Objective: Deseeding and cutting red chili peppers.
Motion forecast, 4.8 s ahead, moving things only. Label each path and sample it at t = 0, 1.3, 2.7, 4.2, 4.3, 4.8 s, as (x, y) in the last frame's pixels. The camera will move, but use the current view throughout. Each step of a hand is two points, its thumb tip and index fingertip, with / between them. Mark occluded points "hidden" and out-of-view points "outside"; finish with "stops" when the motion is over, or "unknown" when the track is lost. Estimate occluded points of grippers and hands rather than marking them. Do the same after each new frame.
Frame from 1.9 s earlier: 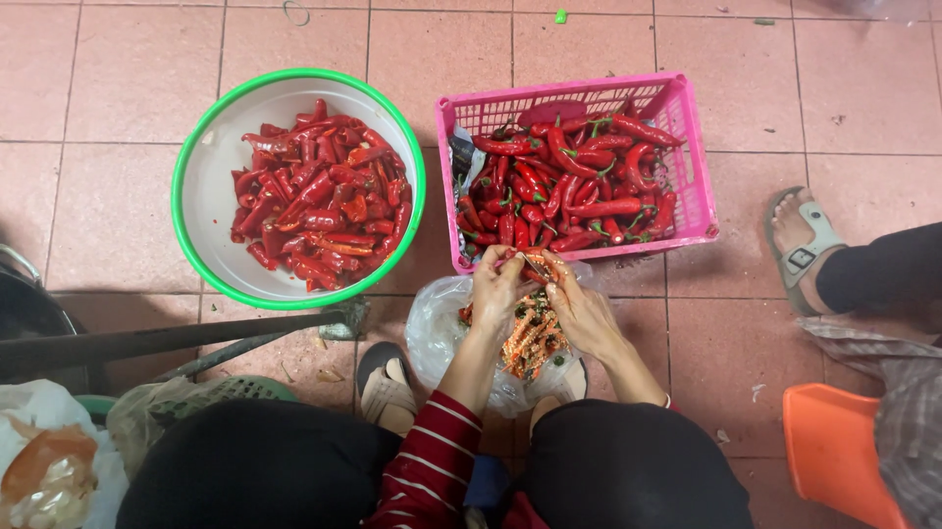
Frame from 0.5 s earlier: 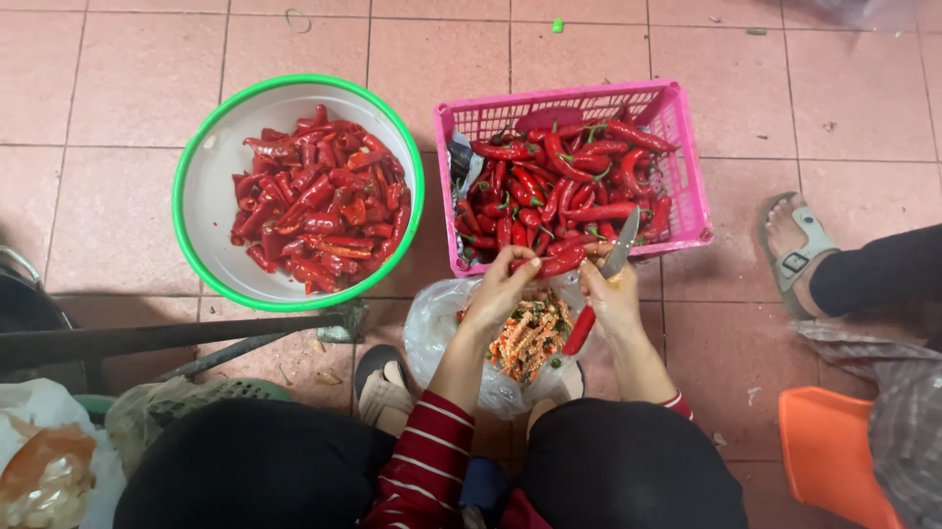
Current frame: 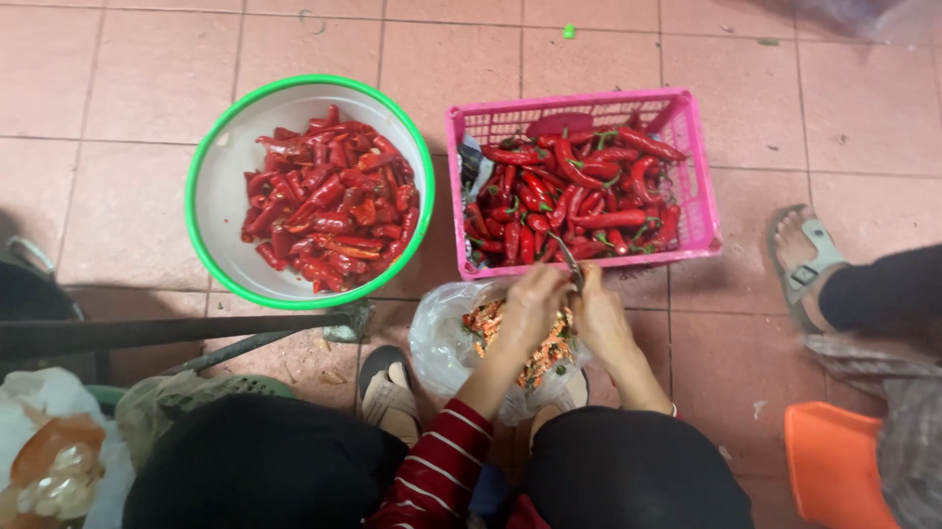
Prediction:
knife with red handle: (575, 273) (682, 189) (733, 208) (705, 198) (701, 194) (706, 188)
pink plastic crate of chilies: (581, 184) (581, 184) (573, 185) (557, 206) (556, 207) (562, 199)
left hand: (563, 282)/(564, 276) (415, 217)/(398, 204) (452, 189)/(449, 203) (498, 162)/(477, 143) (552, 163)/(538, 141) (578, 211)/(591, 207)
right hand: (573, 289)/(580, 264) (670, 199)/(688, 192) (716, 199)/(703, 214) (690, 194)/(678, 208) (691, 193)/(681, 208) (697, 188)/(687, 200)

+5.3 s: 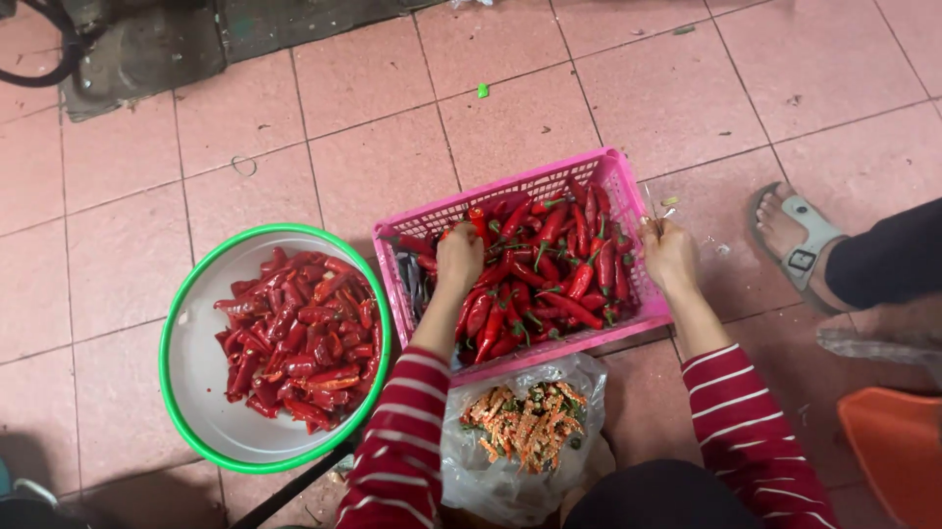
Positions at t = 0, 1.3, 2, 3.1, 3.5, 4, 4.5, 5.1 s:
knife with red handle: (653, 217) (518, 341) (550, 345) (541, 368) (554, 373) (584, 385) (597, 396) (591, 409)
pink plastic crate of chilies: (520, 266) (497, 251) stops
red chili pepper: (477, 225) (485, 322) (477, 316) (513, 349) (522, 368) (500, 367) (508, 365) (501, 352)
left hand: (484, 235)/(481, 222) (486, 343)/(483, 326) (483, 333)/(475, 314) (511, 356)/(490, 347) (496, 360)/(506, 345) (479, 370)/(495, 358) (486, 371)/(503, 357) (484, 360)/(493, 348)
right hand: (646, 220)/(646, 235) (534, 329)/(532, 308) (554, 336)/(551, 329) (520, 384)/(519, 344) (535, 361)/(527, 355) (551, 379)/(560, 371) (546, 391)/(554, 382) (539, 392)/(552, 385)

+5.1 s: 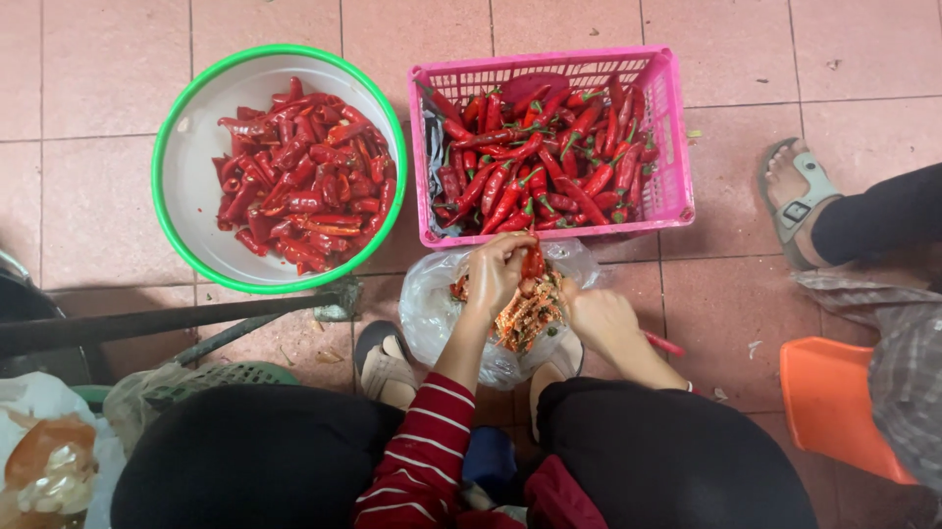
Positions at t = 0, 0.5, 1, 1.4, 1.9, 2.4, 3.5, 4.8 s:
knife with red handle: (611, 319) (594, 314) (574, 293) (576, 300) (593, 285) (614, 252) (583, 262) (617, 274)
red chili pepper: (531, 257) (473, 217) (316, 179) stops
red chili pepper: hidden hidden hidden hidden (528, 160) (560, 228) (543, 231) (558, 210)
left hand: (522, 251)/(533, 242) (452, 208)/(448, 193) (454, 154)/(434, 132) (489, 136)/(495, 126) (530, 171)/(522, 134) (538, 205)/(484, 172) (551, 243)/(551, 227) (566, 218)/(564, 202)
right hand: (564, 295)/(576, 294) (562, 310)/(575, 298) (561, 294)/(565, 275) (562, 300)/(565, 279) (572, 283)/(566, 272) (587, 250)/(584, 234) (574, 273)/(581, 252) (603, 251)/(598, 254)

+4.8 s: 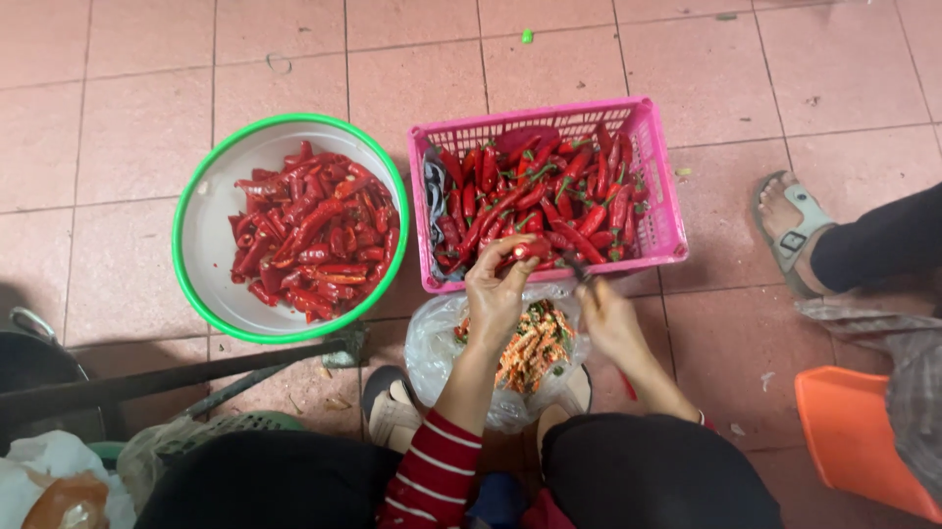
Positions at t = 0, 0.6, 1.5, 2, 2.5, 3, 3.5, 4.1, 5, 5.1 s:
knife with red handle: (596, 306) (573, 305) (591, 316) (593, 319) (594, 321) (594, 327) (580, 308) (588, 306) (605, 309) (612, 304)
red chili pepper: (527, 250) (544, 277) (545, 281) (544, 276) (488, 258) (557, 284) (540, 274) hidden hidden hidden
left hand: (535, 258)/(532, 242) (549, 284)/(533, 282) (540, 289)/(525, 255) (545, 290)/(527, 257) (484, 262)/(463, 255) (552, 290)/(555, 278) (523, 266)/(515, 257) (431, 209)/(421, 199) (459, 183)/(432, 161) (500, 183)/(462, 155)
right hand: (580, 284)/(576, 287) (560, 303)/(562, 274) (567, 286)/(568, 265) (561, 285)/(557, 267) (595, 290)/(586, 269) (573, 309)/(572, 276) (555, 300)/(566, 274) (559, 297)/(560, 273) (579, 295)/(583, 278) (588, 290)/(594, 269)

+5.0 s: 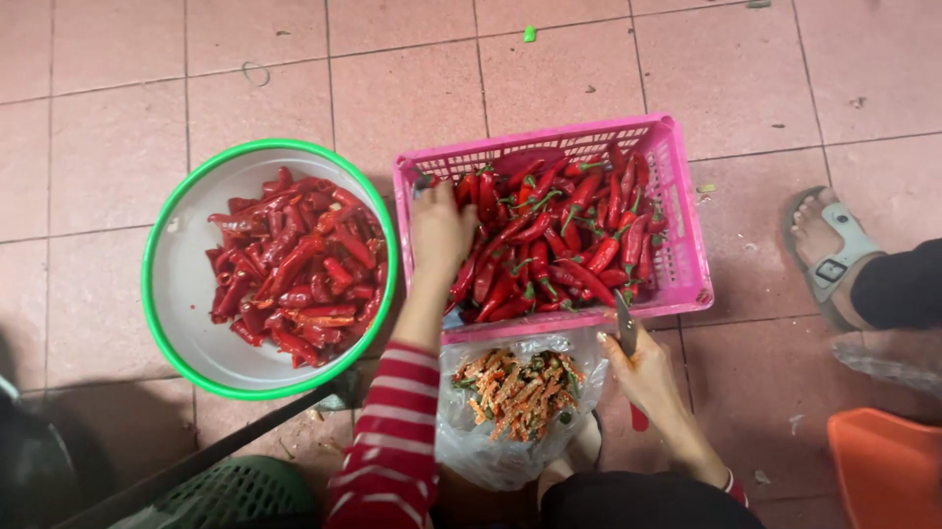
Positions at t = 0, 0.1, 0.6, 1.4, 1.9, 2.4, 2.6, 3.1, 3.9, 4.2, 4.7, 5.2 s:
knife with red handle: (631, 356) (639, 350) (642, 349) (641, 344) (650, 352) (612, 368) (599, 374) (580, 374) (580, 365) (590, 373) (603, 362) (596, 361)
red chili pepper: hidden hidden hidden hidden (548, 240) (557, 361) (550, 374) (513, 346) (530, 332) (533, 331) (562, 310) (549, 316)
left hand: (472, 208)/(442, 182) (517, 205)/(475, 173) (508, 277)/(525, 267) (545, 252)/(541, 217) (520, 248)/(515, 238) (566, 375)/(572, 362) (560, 387)/(566, 374) (522, 338)/(523, 319) (539, 340)/(537, 325) (539, 337)/(535, 319) (558, 341)/(544, 327) (557, 334)/(556, 323)
right hand: (603, 338)/(608, 317) (612, 333)/(620, 307) (617, 332)/(627, 304) (616, 327)/(625, 300) (621, 327)/(634, 295) (581, 365)/(576, 357) (573, 361)/(571, 360) (562, 364)/(563, 348) (576, 367)/(584, 348) (581, 379)/(590, 361) (575, 343)/(577, 330) (568, 355)/(578, 336)

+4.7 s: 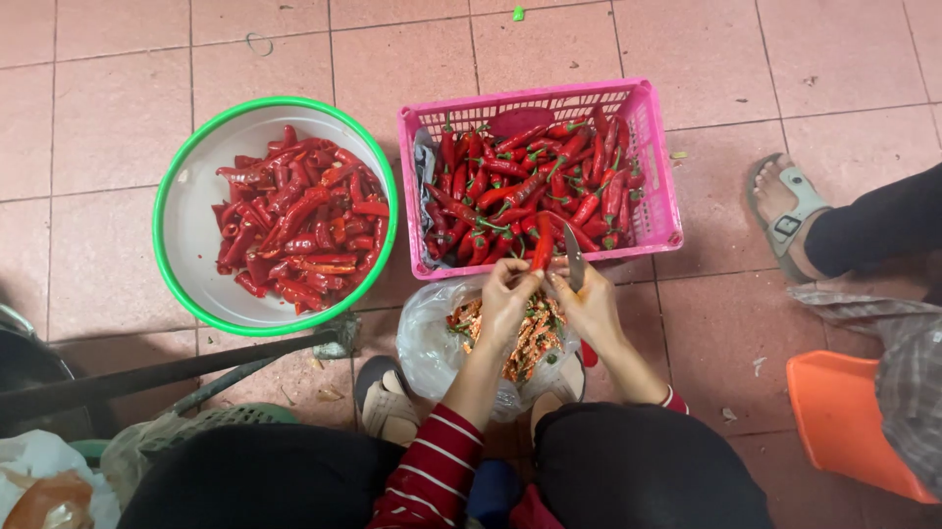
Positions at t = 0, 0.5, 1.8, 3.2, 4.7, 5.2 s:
knife with red handle: (580, 291) (573, 289) (565, 297) (562, 290) (560, 321) (585, 322)
red chili pepper: (542, 247) (530, 251) (525, 266) (525, 250) (340, 210) (340, 210)
left hand: (538, 278)/(526, 265) (537, 269)/(537, 261) (526, 266)/(523, 256) (517, 260)/(520, 249) (507, 185)/(517, 170) (531, 203)/(545, 184)
right hand: (554, 274)/(555, 264) (547, 285)/(556, 267) (552, 291)/(552, 254) (543, 286)/(542, 257) (543, 325)/(545, 302) (569, 323)/(568, 318)

